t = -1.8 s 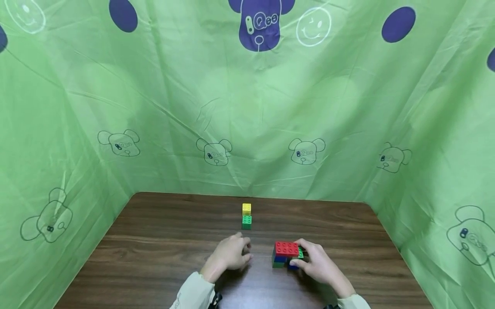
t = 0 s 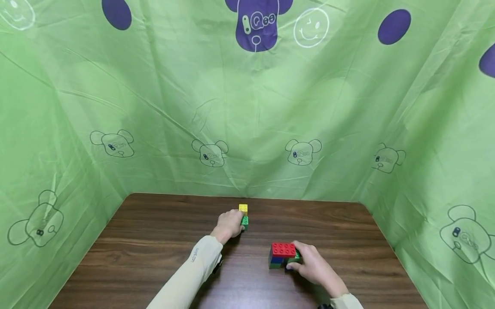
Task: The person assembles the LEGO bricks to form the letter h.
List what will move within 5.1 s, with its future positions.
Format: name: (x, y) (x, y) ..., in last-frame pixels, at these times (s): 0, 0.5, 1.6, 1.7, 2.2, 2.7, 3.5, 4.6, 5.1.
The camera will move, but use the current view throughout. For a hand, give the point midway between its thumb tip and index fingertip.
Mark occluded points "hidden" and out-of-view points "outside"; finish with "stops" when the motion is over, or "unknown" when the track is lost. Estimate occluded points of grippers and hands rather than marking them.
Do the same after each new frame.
green square LEGO brick: (244, 221) (244, 221) (284, 224) (285, 227) (282, 240) (282, 243) stops
left hand: (242, 227) (243, 226) (284, 225) (285, 230) (282, 244) (279, 249) (280, 251) (278, 255) (277, 255)

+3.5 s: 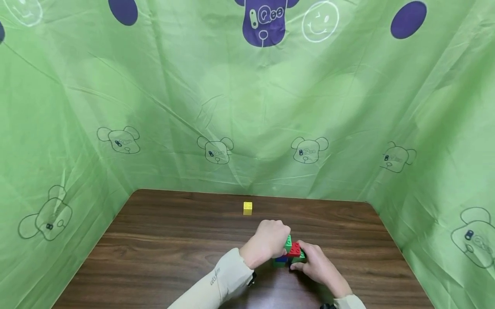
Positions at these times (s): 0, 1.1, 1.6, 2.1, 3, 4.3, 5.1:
yellow square LEGO brick: (247, 208) (247, 208) (247, 208) (247, 208) (247, 208) (255, 208) (281, 204)
left hand: (284, 249) (282, 253) (281, 253) (269, 240) (249, 206) (253, 210) (278, 206)

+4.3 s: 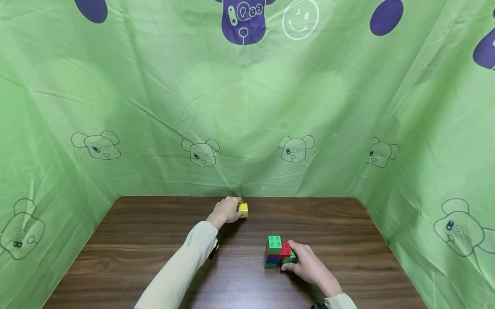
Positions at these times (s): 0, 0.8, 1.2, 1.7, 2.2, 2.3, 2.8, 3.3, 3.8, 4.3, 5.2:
yellow square LEGO brick: (243, 209) (265, 205) (273, 213) (275, 224) (276, 236) (276, 236) (276, 235) (277, 236) (279, 240) (280, 240) (276, 238)
left hand: (241, 211) (265, 207) (273, 216) (275, 228) (275, 240) (275, 241) (274, 243) stops

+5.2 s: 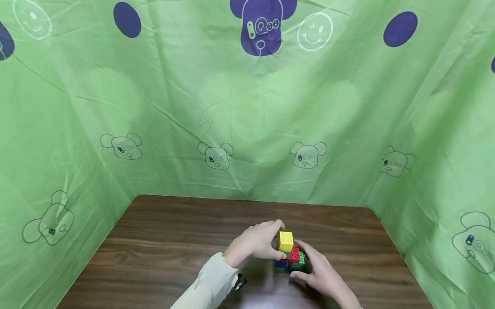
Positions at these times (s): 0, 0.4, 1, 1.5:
green square LEGO brick: (287, 254) (284, 254) (276, 250) hidden
yellow square LEGO brick: (286, 241) (285, 241) (278, 235) hidden
left hand: (283, 247) (281, 261) (276, 256) unknown

